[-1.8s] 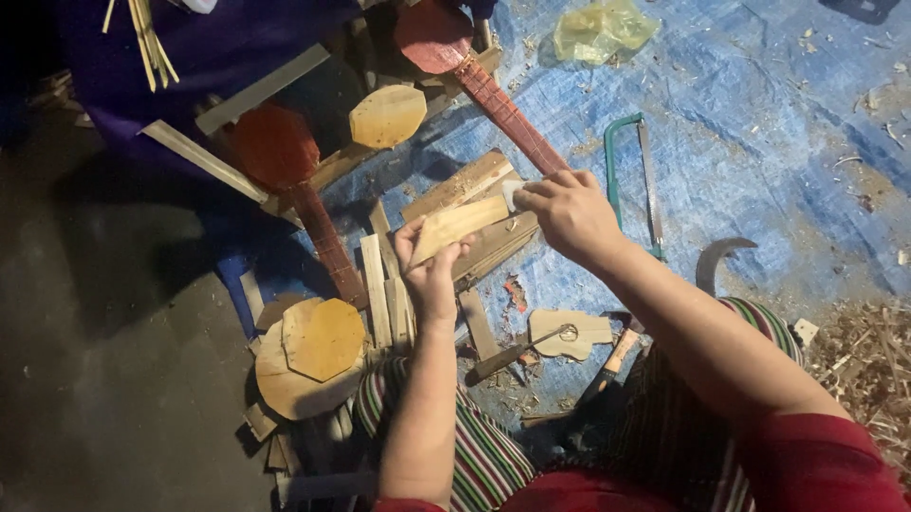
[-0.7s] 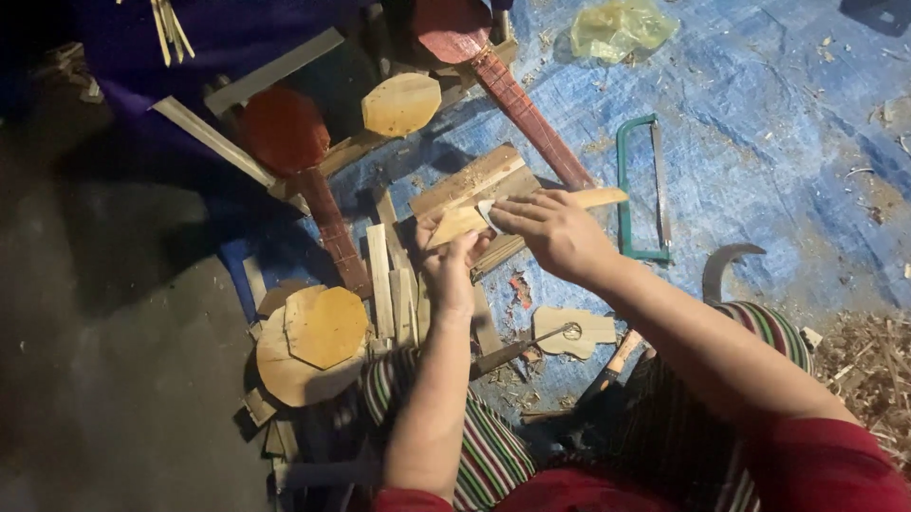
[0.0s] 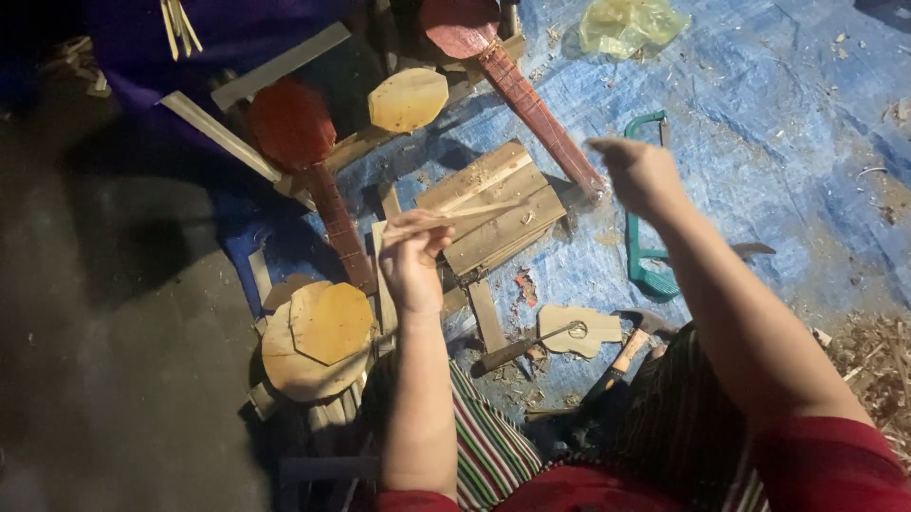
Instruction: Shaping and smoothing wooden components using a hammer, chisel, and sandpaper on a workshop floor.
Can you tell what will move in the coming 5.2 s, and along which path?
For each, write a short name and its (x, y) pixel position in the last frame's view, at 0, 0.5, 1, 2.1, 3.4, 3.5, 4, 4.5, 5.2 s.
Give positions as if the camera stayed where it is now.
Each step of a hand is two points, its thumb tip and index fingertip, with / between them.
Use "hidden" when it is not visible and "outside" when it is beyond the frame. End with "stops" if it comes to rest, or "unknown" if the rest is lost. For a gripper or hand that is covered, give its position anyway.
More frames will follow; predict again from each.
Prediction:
long wooden strip with pointed curved end: (453, 216) (482, 217) (475, 215) (507, 190) (462, 210) (466, 210) (496, 221) (482, 218) (408, 221)
small maroon sandpaper piece: (592, 145) (498, 213) (479, 213) (476, 213) (554, 160) (555, 164) (513, 209) (523, 205) (596, 217)
left hand: (423, 228)/(423, 217) (473, 228)/(457, 218) (462, 224)/(455, 202) (479, 223)/(449, 197) (398, 224)/(398, 198) (406, 223)/(402, 197) (483, 225)/(479, 208) (456, 220)/(439, 200) (345, 231)/(345, 219)
right hand: (607, 156)/(587, 142) (522, 223)/(505, 221) (517, 227)/(488, 218) (516, 224)/(478, 207) (580, 178)/(553, 155) (580, 177)/(550, 160) (543, 206)/(518, 199) (559, 205)/(529, 197) (588, 224)/(588, 230)

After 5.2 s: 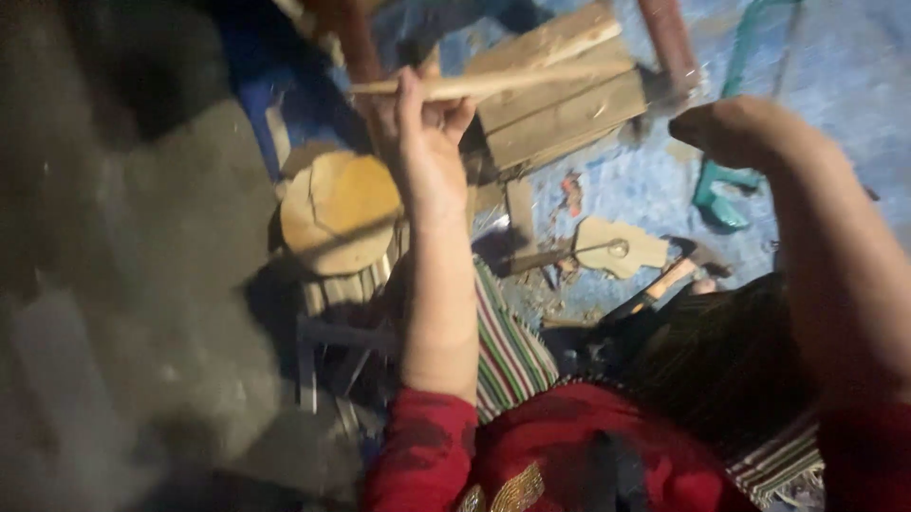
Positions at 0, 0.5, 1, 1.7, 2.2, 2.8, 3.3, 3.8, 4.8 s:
long wooden strip with pointed curved end: (484, 84) (451, 82) (437, 118) (445, 108) (478, 140) (576, 123) (613, 156) (602, 161) (602, 161)
small maroon sandpaper piece: (683, 128) (649, 138) (607, 133) (565, 86) stops
claw hammer with orange and black handle: (656, 290) (656, 290) (656, 290) (656, 290) (656, 290) (656, 290) (656, 290) (671, 261) (672, 259)
chisel with dark wooden handle: (555, 256) (555, 256) (555, 256) (555, 256) (555, 256) (555, 256) (555, 256) (585, 218) (606, 226)
left hand: (405, 84)/(405, 69) (431, 101)/(426, 84) (436, 115)/(413, 90) (475, 130)/(442, 98) (498, 149)/(478, 116) (548, 103)/(548, 87) (561, 186)/(560, 164) (576, 215)/(564, 197) (596, 240)/(590, 221)
right hand: (688, 133)/(684, 140) (641, 136)/(657, 157) (598, 128)/(599, 120) (544, 58)/(539, 88) (587, 83)/(579, 89) (694, 154)/(701, 132) (720, 217)/(711, 245) (655, 256)/(687, 266) (651, 259)/(658, 260)

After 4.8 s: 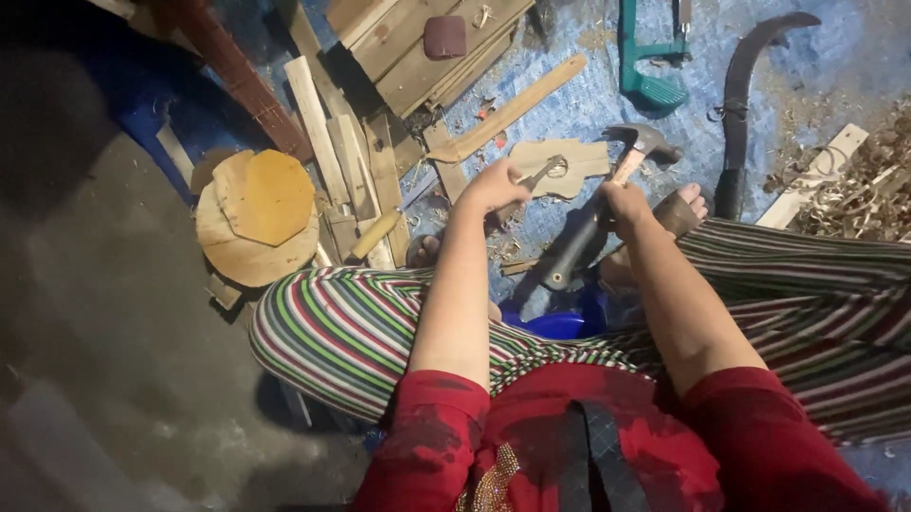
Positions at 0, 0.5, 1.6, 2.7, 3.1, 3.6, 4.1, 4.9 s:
claw hammer with orange and black handle: (615, 185) (634, 185) (635, 183) (613, 220) (614, 220) (637, 205) (641, 207) (608, 217)
chisel with dark wooden handle: (530, 181) (547, 150) (559, 146) (559, 139) (555, 143) (536, 134) (521, 136) (559, 141)
left hand: (526, 198)/(517, 178) (566, 154)/(555, 127) (579, 155)/(569, 127) (579, 149)/(572, 126) (581, 150)/(577, 130) (559, 145)/(539, 118) (534, 136)/(525, 139) (573, 149)/(561, 135)
right hand: (598, 190)/(609, 187) (623, 175)/(621, 176) (619, 191)/(620, 186) (610, 236)/(593, 219) (605, 216)/(594, 206) (624, 211)/(608, 195) (628, 211)/(612, 190) (592, 218)/(578, 209)

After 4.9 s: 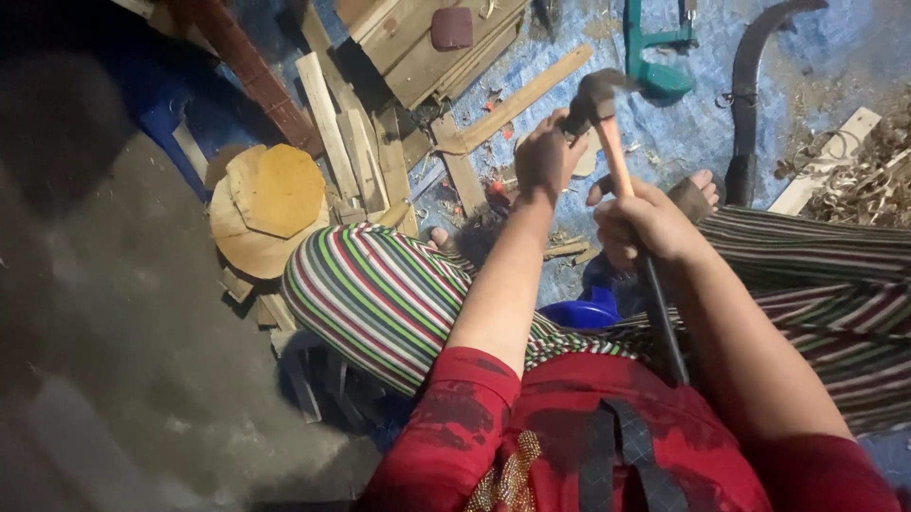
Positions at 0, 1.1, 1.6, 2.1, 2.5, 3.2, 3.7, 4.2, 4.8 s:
claw hammer with orange and black handle: (628, 206) (670, 188) (676, 196) (644, 194) (631, 200) (663, 186) (639, 197) (616, 206) (663, 181)
chisel with dark wooden handle: (572, 128) (524, 126) (553, 118) (558, 121) (547, 123) (531, 122) (560, 116) (558, 128) (507, 144)
left hand: (583, 136)/(571, 122) (530, 121)/(512, 122) (571, 123)/(554, 120) (576, 129)/(553, 121) (555, 129)/(551, 126) (551, 124)/(536, 138) (580, 125)/(550, 119) (572, 137)/(554, 131) (499, 137)/(488, 148)
right hand: (606, 208)/(591, 198) (644, 193)/(627, 173) (650, 213)/(633, 194) (616, 210)/(600, 191) (608, 211)/(594, 195) (638, 200)/(620, 176) (612, 212)/(598, 197) (595, 214)/(583, 204) (639, 189)/(627, 166)

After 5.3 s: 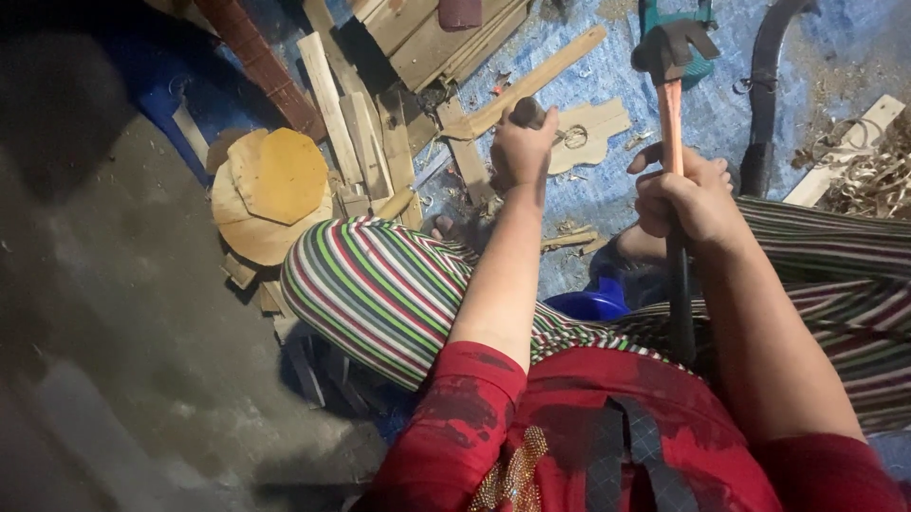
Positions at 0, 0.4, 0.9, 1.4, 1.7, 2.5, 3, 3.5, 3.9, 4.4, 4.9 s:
claw hammer with orange and black handle: (673, 175) (667, 180) (681, 174) (633, 202) (621, 191) (634, 203) (674, 170) (680, 166) (681, 167) (638, 195) (639, 196)
chisel with dark wooden handle: (535, 118) (539, 114) (540, 113) (557, 119) (562, 122) (559, 114) (504, 131) (541, 114) (545, 115) (575, 114) (575, 115)
left hand: (559, 109)/(525, 111) (557, 117)/(536, 102) (561, 113)/(528, 102) (577, 124)/(553, 106) (582, 127)/(558, 112) (577, 121)/(561, 106) (505, 120)/(498, 134) (559, 115)/(549, 116) (567, 114)/(556, 115) (592, 118)/(577, 111) (593, 119)/(580, 113)
right hand: (646, 187)/(634, 162) (644, 193)/(629, 168) (658, 201)/(638, 171) (606, 219)/(594, 201) (601, 202)/(590, 195) (607, 216)/(596, 213) (664, 182)/(650, 163) (663, 180)/(653, 159) (666, 183)/(647, 163) (620, 210)/(619, 197) (624, 210)/(609, 197)

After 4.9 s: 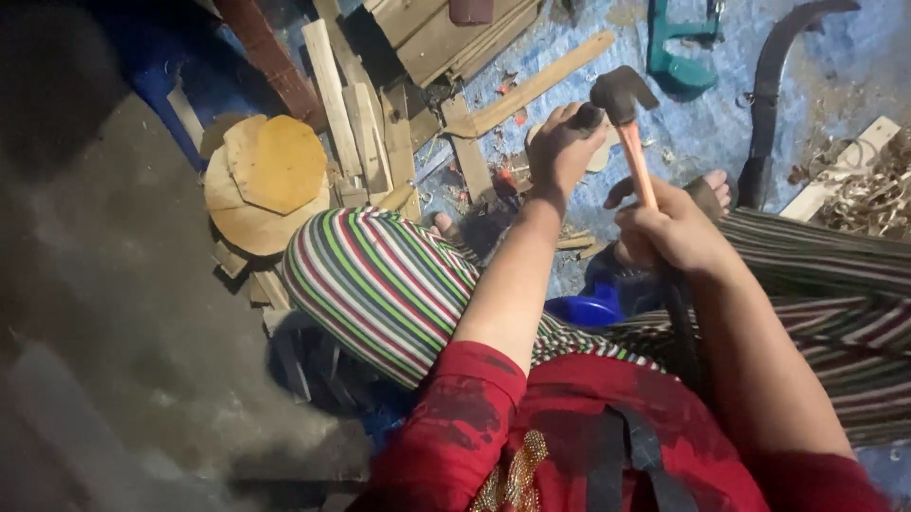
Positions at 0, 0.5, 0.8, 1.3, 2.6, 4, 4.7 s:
claw hammer with orange and black handle: (649, 208) (689, 157) (675, 161) (650, 176) stops
chisel with dark wooden handle: (585, 119) (498, 126) (475, 149) (458, 157) (458, 157) (497, 174) (502, 112)
small guitar-shaped wooden cutout: (592, 148) (592, 148) (592, 148) (566, 134) (683, 106) (587, 133) (553, 150)
left hand: (603, 125)/(590, 118) (478, 123)/(477, 128) (452, 153)/(469, 156) (522, 144)/(510, 155) (618, 71)/(599, 82) (492, 188)/(474, 181) (494, 118)/(487, 104)
right hand: (630, 219)/(616, 204) (678, 143)/(687, 149) (664, 162)/(691, 167) (588, 135)/(611, 95) (677, 126)/(685, 105) (634, 144)/(651, 112) (548, 208)/(544, 180)

